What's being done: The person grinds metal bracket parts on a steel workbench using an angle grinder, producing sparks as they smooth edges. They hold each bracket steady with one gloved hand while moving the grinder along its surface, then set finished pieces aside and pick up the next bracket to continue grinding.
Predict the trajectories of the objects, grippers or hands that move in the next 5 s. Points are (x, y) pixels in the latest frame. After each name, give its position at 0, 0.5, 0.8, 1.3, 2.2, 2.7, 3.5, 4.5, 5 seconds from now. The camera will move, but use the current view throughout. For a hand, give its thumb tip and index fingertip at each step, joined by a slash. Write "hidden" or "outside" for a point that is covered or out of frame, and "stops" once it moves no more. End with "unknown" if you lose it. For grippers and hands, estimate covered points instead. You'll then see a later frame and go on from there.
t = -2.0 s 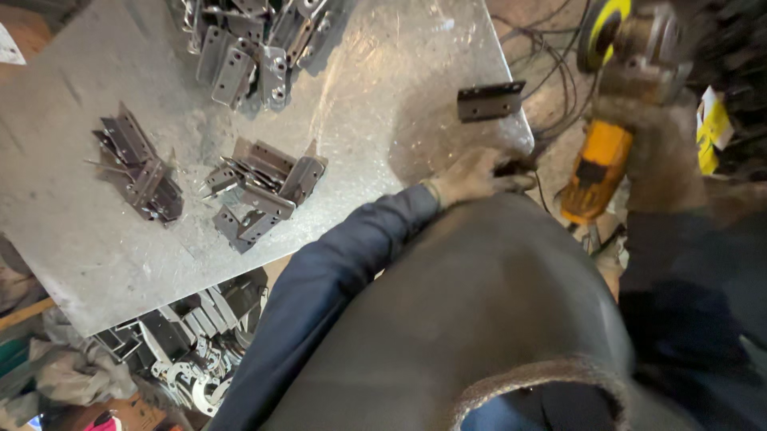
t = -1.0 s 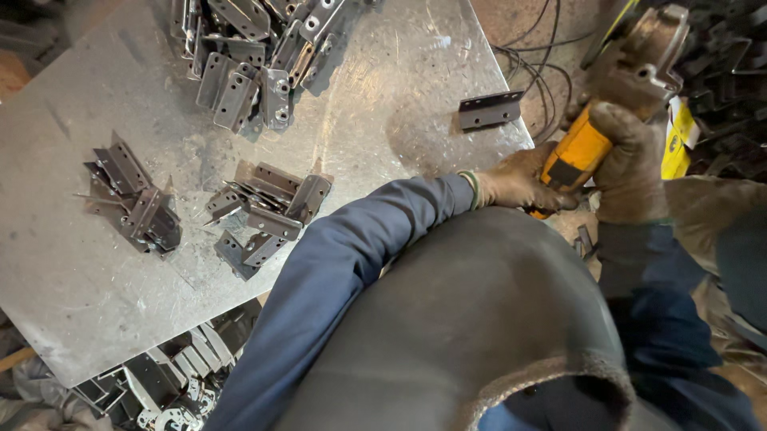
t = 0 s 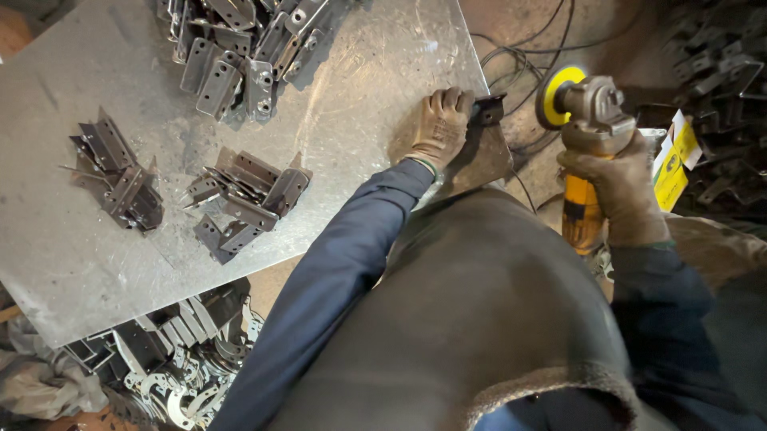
yellow angle grinder: (590, 156) (574, 158) (568, 158) (565, 159) (567, 160) (564, 158) (573, 159) (573, 149) (575, 153)
right hand: (565, 154)/(577, 118) (557, 158)/(553, 141) (558, 156)/(547, 144) (560, 161)/(538, 158) (553, 164)/(543, 147) (553, 168)/(537, 150) (577, 164)/(558, 147) (553, 150)/(544, 129) (555, 162)/(550, 143)

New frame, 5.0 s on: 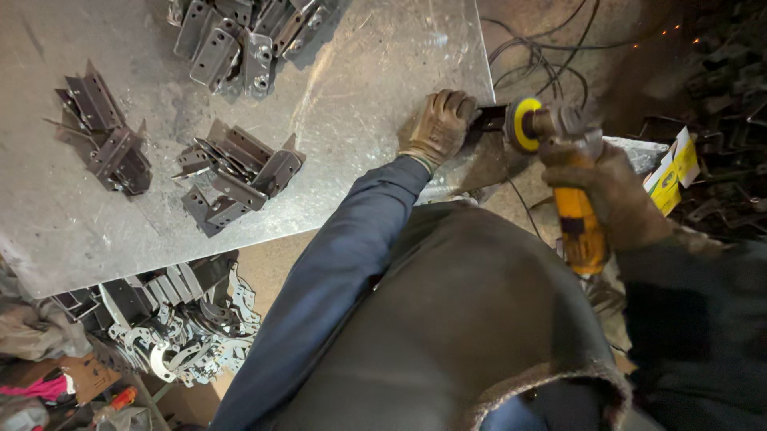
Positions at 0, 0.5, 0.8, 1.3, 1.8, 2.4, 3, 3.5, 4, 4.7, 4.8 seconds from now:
yellow angle grinder: (569, 171) (571, 180) (571, 158) (581, 163) (575, 150) (577, 145) (574, 151) stops
left hand: (471, 118)/(470, 103) (472, 116)/(472, 101) (464, 120)/(470, 102) (470, 116)/(472, 100) (467, 116)/(469, 104) (460, 119)/(466, 101) (461, 118)/(464, 100) (454, 123)/(458, 102) (466, 114)/(462, 101) stops
right hand: (549, 178)/(546, 157) (545, 184)/(548, 158) (547, 166)/(548, 139) (555, 170)/(557, 140) (552, 151)/(551, 127) (548, 149)/(548, 130) (557, 144)/(553, 124) (563, 149)/(543, 142) (556, 144)/(546, 136) (564, 148)/(546, 149) (565, 149)/(548, 150)

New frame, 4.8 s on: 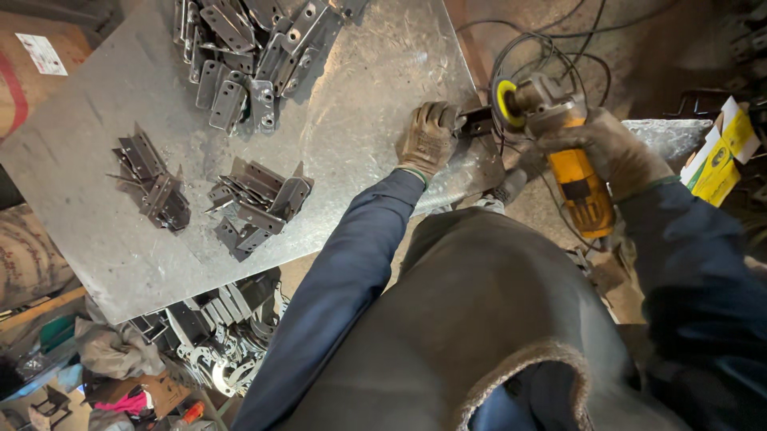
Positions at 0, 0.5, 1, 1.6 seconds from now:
right hand: (560, 143)/(543, 147) (546, 145)/(530, 141) (553, 141)/(537, 136) (543, 141)/(540, 115)

